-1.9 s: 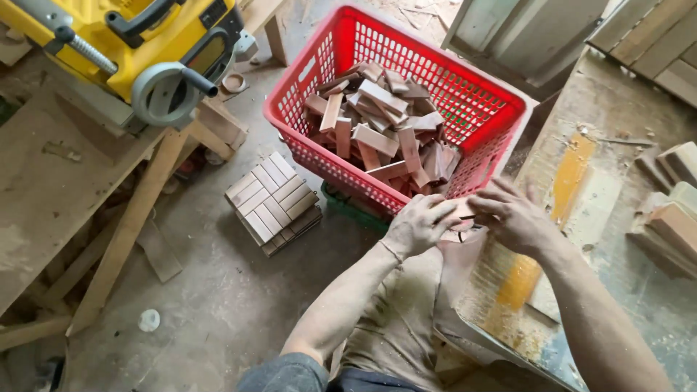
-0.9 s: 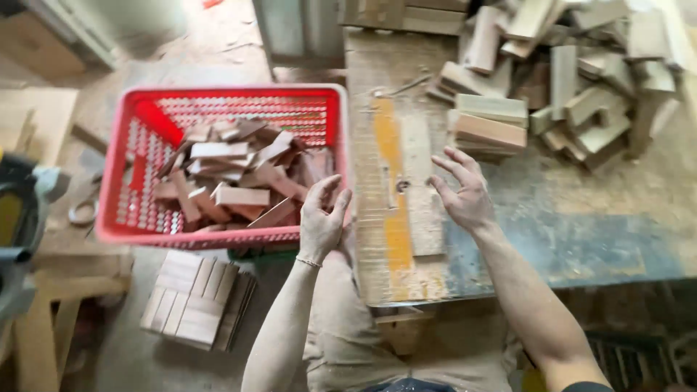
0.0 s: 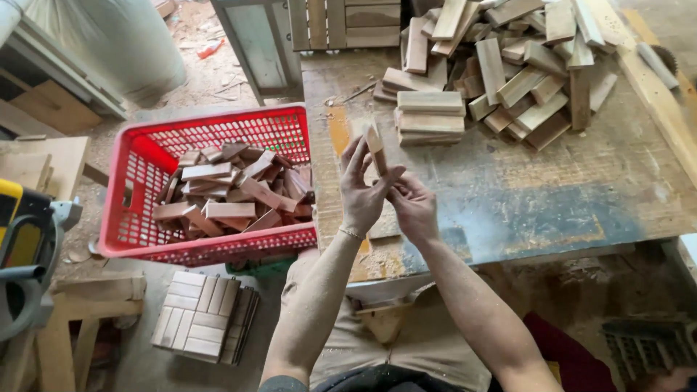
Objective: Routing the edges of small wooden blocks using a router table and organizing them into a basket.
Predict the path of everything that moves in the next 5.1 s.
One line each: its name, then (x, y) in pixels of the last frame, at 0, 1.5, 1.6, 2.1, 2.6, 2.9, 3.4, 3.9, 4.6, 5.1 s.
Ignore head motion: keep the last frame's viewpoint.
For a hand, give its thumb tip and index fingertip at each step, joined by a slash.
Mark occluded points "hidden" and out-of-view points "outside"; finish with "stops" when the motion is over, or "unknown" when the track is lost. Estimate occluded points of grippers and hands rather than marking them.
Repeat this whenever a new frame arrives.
pinkish wooden block: (376, 150) (344, 193) (344, 189) (343, 167) (338, 133) (337, 129) (327, 211) (346, 233) (343, 175) (340, 140)
left hand: (405, 170)/(368, 134) (340, 200)/(334, 179) (338, 194)/(334, 174) (337, 174)/(333, 153) (320, 144)/(325, 126) (318, 137)/(318, 127) (333, 215)/(324, 211) (331, 246)/(326, 227) (334, 185)/(328, 168) (329, 147)/(325, 132)
right hand: (378, 185)/(383, 173) (342, 199)/(342, 176) (343, 194)/(342, 174) (340, 172)/(339, 153) (336, 135)/(335, 115) (341, 133)/(339, 119) (325, 251)/(330, 208) (352, 241)/(353, 225) (349, 181)/(346, 169) (343, 141)/(337, 128)

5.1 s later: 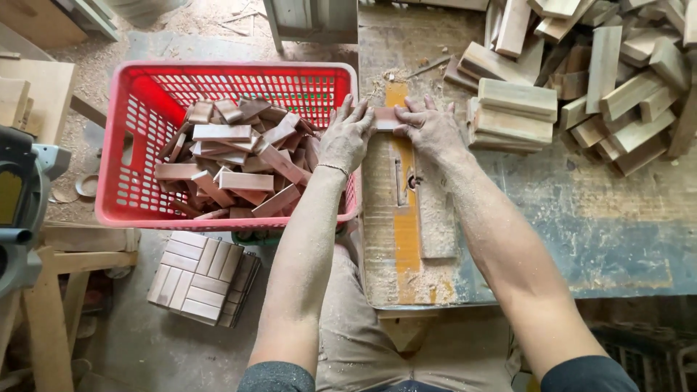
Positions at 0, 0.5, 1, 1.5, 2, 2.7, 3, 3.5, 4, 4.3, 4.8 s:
pinkish wooden block: (384, 119) (384, 119) (240, 202) (251, 195) stops
orange-tan wooden block: (513, 126) (513, 126) (513, 126) (513, 126) (523, 132) (388, 253) (381, 257) (393, 204) (392, 171) (390, 144) (390, 101)
left hand: (377, 130)/(373, 110) (367, 126)/(366, 119) (195, 207)/(209, 204) (450, 161)/(442, 145) (492, 166)/(482, 122) (356, 244)/(343, 243) (362, 252)/(333, 233) (391, 212)/(388, 187) (387, 182)/(385, 160) (388, 158)/(384, 134) (381, 108)/(384, 93)
right hand: (398, 127)/(392, 109) (399, 120)/(395, 103) (512, 176)/(502, 162) (534, 161)/(564, 138) (534, 168)/(570, 140) (407, 273)/(411, 241) (397, 270)/(404, 239) (399, 219)/(403, 190) (395, 185)/(399, 158) (392, 158)/(398, 133) (391, 114)/(395, 95)

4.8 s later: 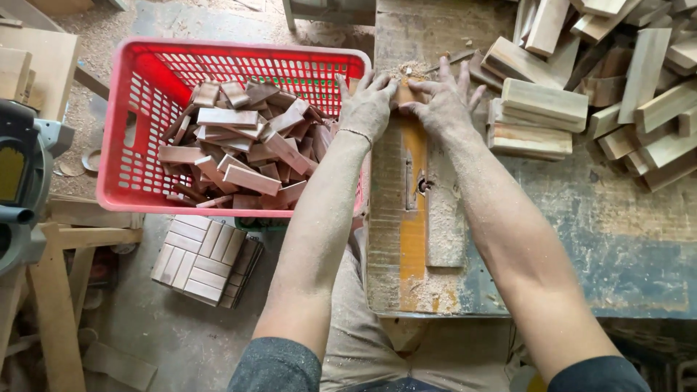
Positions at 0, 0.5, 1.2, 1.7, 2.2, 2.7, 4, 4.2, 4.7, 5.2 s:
orange-tan wooden block: (401, 93) (402, 119) (377, 236) (394, 231) (395, 182) (398, 167) (396, 128) (334, 143) (227, 179) (227, 179)
left hand: (391, 100)/(396, 83) (397, 140)/(394, 125) (386, 252)/(334, 224) (393, 250)/(386, 224) (392, 198)/(390, 173) (392, 181)/(390, 156) (396, 149)/(387, 124) (338, 165)/(319, 152) (351, 166)/(337, 140) (528, 175)/(514, 127)
right hand: (401, 108)/(406, 87) (435, 166)/(457, 120) (393, 264)/(401, 228) (400, 253)/(404, 218) (402, 201)/(404, 174) (403, 184)/(405, 157) (402, 137)/(394, 122) (398, 170)/(386, 145) (544, 157)/(571, 134) (542, 174)/(576, 143)

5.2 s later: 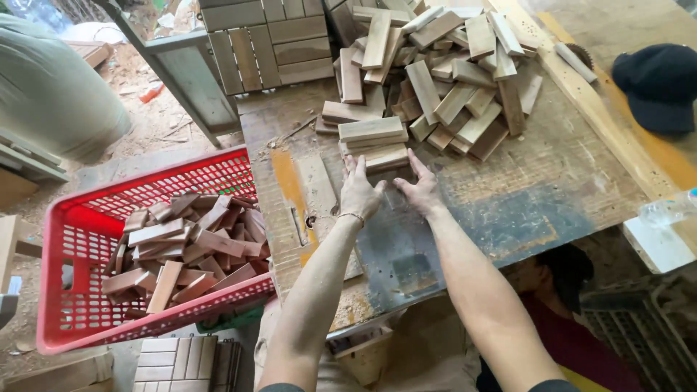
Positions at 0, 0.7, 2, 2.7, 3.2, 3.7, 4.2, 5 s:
pale wooden block: (379, 158) (303, 273) (295, 227) (293, 220) (287, 208) (283, 178) (288, 171) (301, 296)
left hand: (385, 184)/(361, 156) (266, 272)/(257, 260) (296, 239)/(289, 224) (296, 231)/(289, 215) (285, 219)/(283, 205) (284, 188)/(278, 173) (278, 179)/(285, 173) (275, 297)/(260, 285)
right hand: (394, 180)/(406, 150) (325, 293)/(322, 255) (298, 236)/(293, 214) (295, 230)/(289, 207) (282, 218)/(283, 197) (282, 187)/(278, 165) (290, 177)/(290, 161) (308, 312)/(303, 282)

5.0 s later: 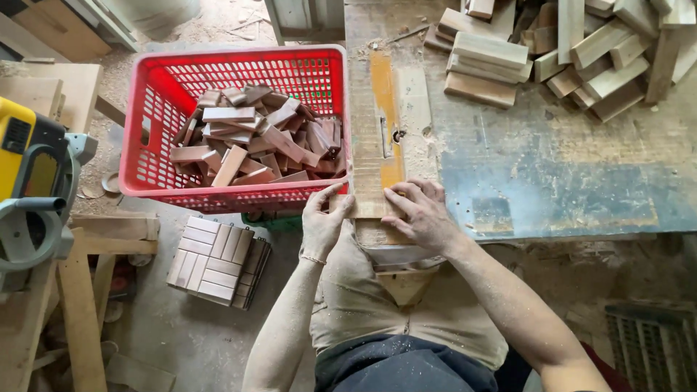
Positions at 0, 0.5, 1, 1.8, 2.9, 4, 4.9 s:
pale wooden block: (376, 205) (381, 183) (382, 147) (381, 111) (361, 131) (227, 117) (227, 117)
light brown wooden block: (480, 89) (480, 89) (480, 89) (480, 89) (480, 89) (485, 87) (411, 150)
left hand: (352, 198)/(339, 183) (383, 191)/(379, 168) (378, 148)/(375, 128) (375, 109)/(373, 90) (322, 117)/(328, 118) (466, 115)/(450, 77) (386, 167)/(372, 149)
right hand: (381, 221)/(383, 191) (385, 190)/(385, 166) (384, 149)/(384, 130) (378, 111)/(379, 90) (385, 117)/(381, 104) (493, 114)/(521, 98) (434, 165)/(448, 141)

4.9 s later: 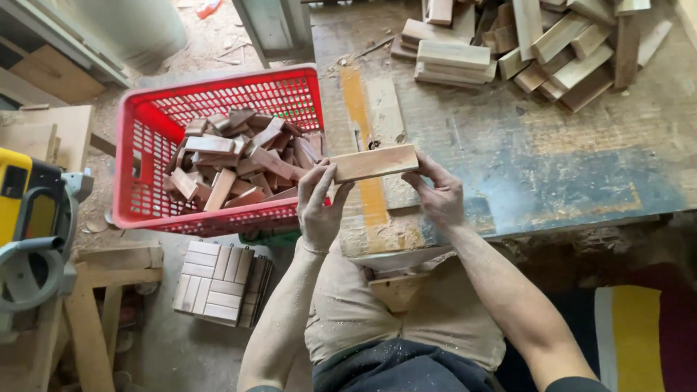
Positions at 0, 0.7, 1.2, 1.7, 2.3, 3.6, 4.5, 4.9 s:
light brown wooden block: (374, 163) (348, 209) (353, 168) (348, 147) (348, 129) (325, 159) (353, 163) (349, 142)
left hand: (352, 182)/(334, 167) (326, 202)/(313, 215) (351, 183)/(346, 163) (344, 160)/(342, 144) (342, 142)/(341, 124) (342, 152)/(329, 148) (353, 176)/(346, 156) (347, 155)/(342, 137)
right hand: (400, 175)/(411, 150) (353, 223)/(357, 192) (348, 183)/(354, 156) (349, 160)/(348, 136) (346, 139)/(345, 115) (340, 203)/(349, 148) (356, 175)/(353, 151) (354, 153)/(350, 131)

